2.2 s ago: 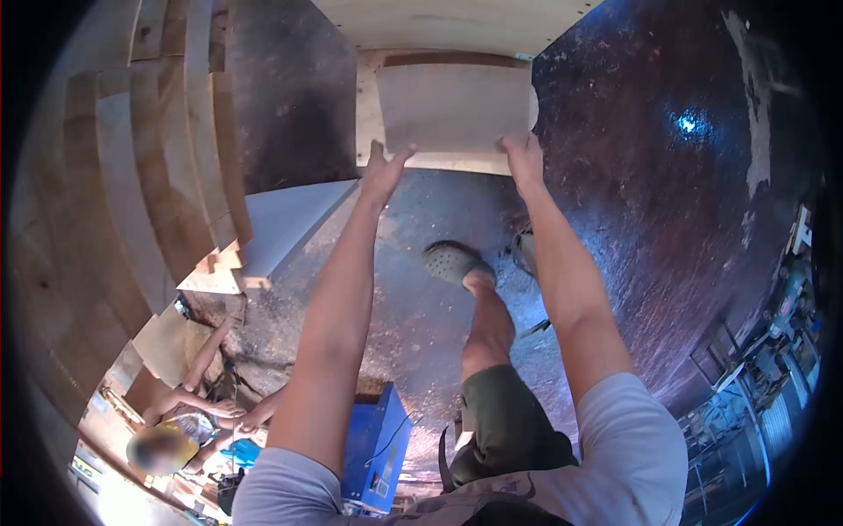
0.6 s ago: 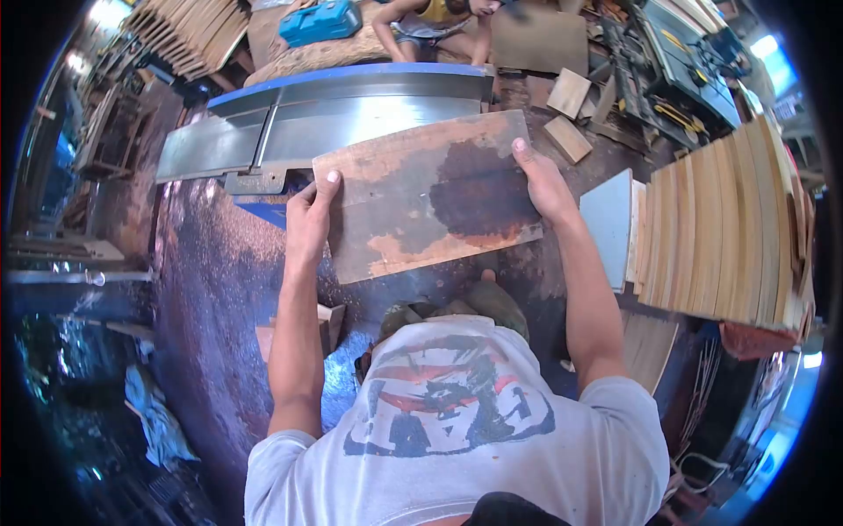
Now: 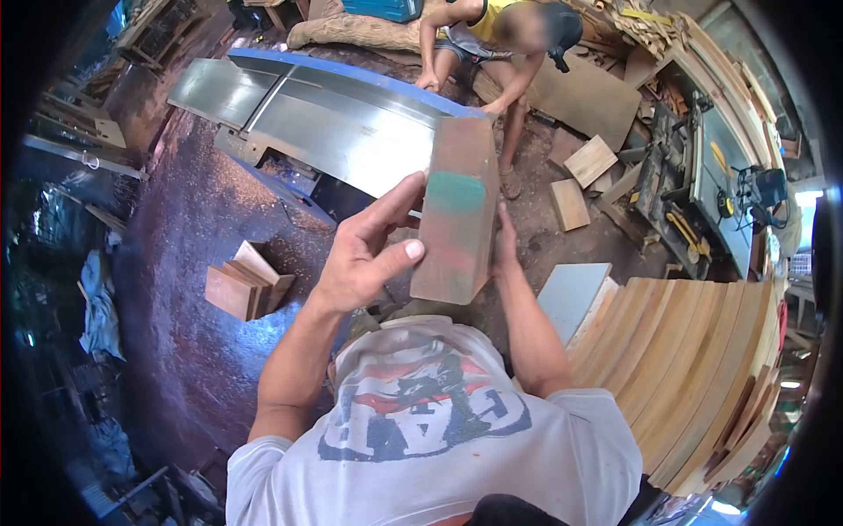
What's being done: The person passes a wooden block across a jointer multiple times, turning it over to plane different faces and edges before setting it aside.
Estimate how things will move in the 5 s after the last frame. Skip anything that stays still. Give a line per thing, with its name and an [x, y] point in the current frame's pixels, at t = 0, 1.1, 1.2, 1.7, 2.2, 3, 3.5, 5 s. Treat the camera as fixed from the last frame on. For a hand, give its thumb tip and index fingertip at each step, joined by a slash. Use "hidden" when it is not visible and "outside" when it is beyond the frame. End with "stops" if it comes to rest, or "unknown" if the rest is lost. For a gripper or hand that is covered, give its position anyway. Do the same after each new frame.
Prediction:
thick wooden block with green paint mark: [457, 210] [516, 251] [512, 245] [502, 219] [503, 177] [394, 157] [388, 142] [262, 97]
left hand: [420, 248]/[417, 175] [504, 359]/[518, 282] [511, 353]/[527, 294] [503, 334]/[524, 291] [479, 312]/[457, 220] [367, 197]/[348, 190] [401, 171]/[374, 154] [268, 81]/[259, 75]
right hand: [502, 202]/[472, 197] [491, 223]/[440, 228] [481, 221]/[429, 231] [444, 213]/[392, 233] [467, 210]/[442, 207] [450, 194]/[415, 185] [427, 186]/[410, 158] [265, 109]/[266, 89]

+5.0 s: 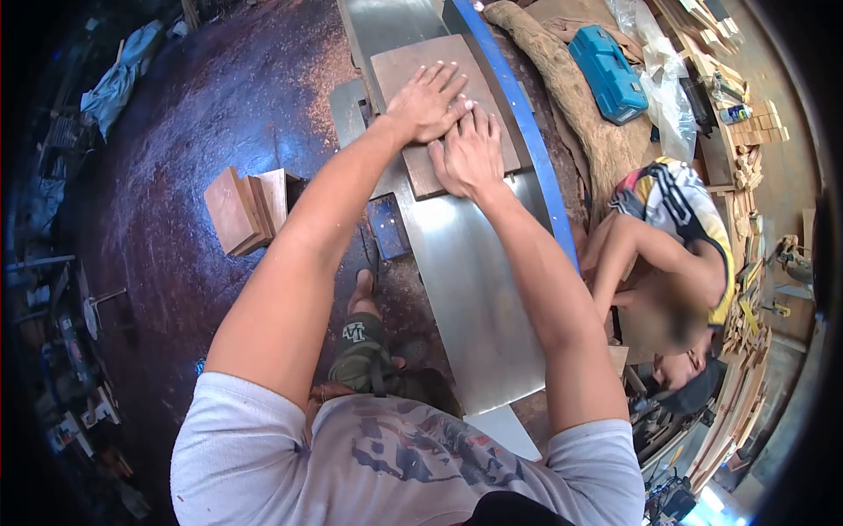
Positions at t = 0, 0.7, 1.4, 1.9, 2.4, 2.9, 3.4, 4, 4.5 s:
thick wooden block with green paint mark: [441, 116] [419, 55] [342, 20] [203, 217] [281, 344] [384, 361] [513, 349] [507, 315] [481, 219]
left hand: [468, 104]/[462, 74] [438, 41]/[437, 22] [327, 16]/[319, 30] [233, 225]/[274, 220] [298, 353]/[365, 377] [348, 374]/[392, 365] [492, 366]/[459, 334] [533, 297]/[530, 252] [506, 192]/[491, 142]
right hand: [433, 144]/[455, 109] [409, 74]/[430, 52] outside [473, 336]/[459, 310] [495, 434]/[489, 404] [446, 505]/[489, 453] [519, 414]/[546, 401] [491, 364]/[510, 335] [471, 266]/[484, 230]

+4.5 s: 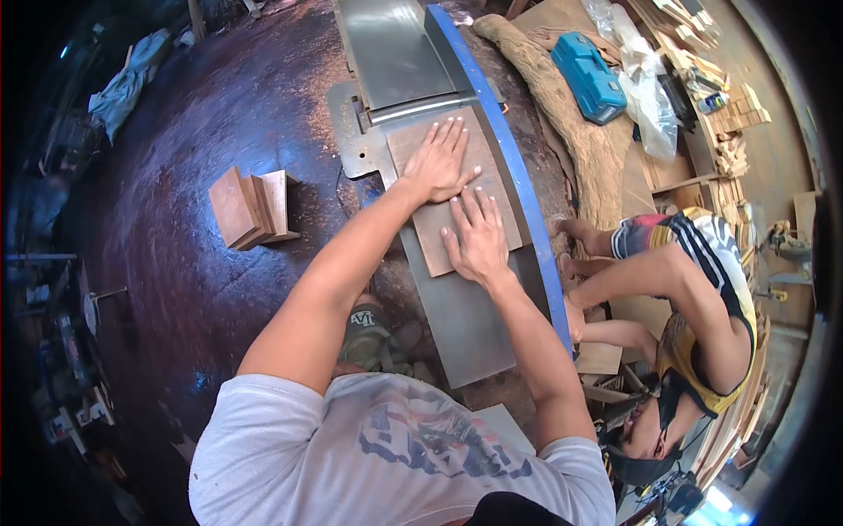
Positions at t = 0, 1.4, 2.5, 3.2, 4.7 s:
thick wooden block with green paint mark: [454, 191] [418, 94] [381, 26] [210, 123] [501, 385]
left hand: [476, 168]/[463, 128] [437, 71]/[425, 45] [376, 7]/outside [218, 135]/[262, 129] [336, 339]/[322, 274]
right hand: [447, 230]/[457, 199] [407, 115]/[416, 92] [369, 41]/[380, 28] [400, 240]/[401, 232] [493, 430]/[555, 393]

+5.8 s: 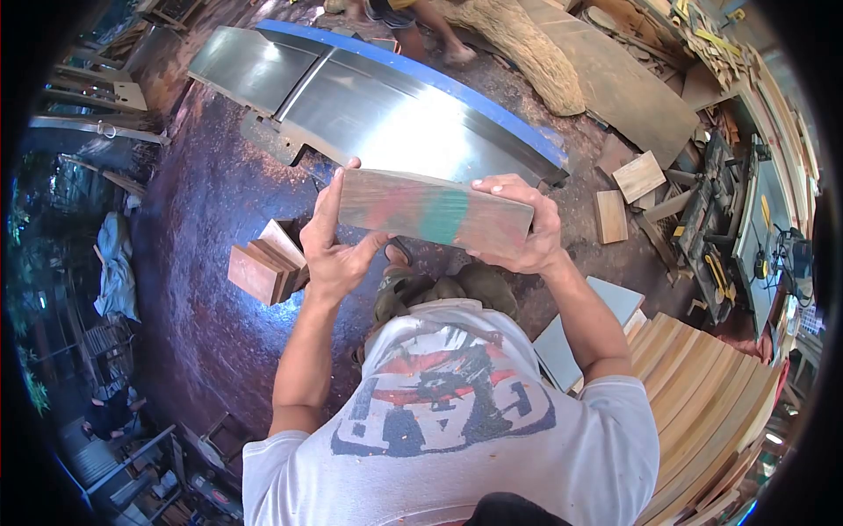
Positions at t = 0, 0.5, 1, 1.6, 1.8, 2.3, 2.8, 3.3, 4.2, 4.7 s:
thick wooden block with green paint mark: [435, 213] [435, 223] [429, 241] [432, 261] [433, 243] [440, 154] [398, 136] [342, 107] [315, 90] [286, 75]
left hand: [397, 230]/[343, 163] [394, 239]/[344, 176] [387, 269]/[341, 213] [391, 302]/[348, 260] [404, 262]/[358, 209] [379, 145]/[384, 157] [419, 127]/[403, 110] [355, 82]/[340, 74] [323, 69]/[312, 62] unknown
right hand: [469, 248]/[492, 191] [470, 264]/[493, 205] [465, 286]/[486, 240] [467, 315]/[494, 248] [478, 271]/[495, 192] [466, 230]/[463, 193] [427, 178]/[419, 143] [364, 125]/[354, 111] [328, 102]/[324, 94] [298, 89]/[297, 82]

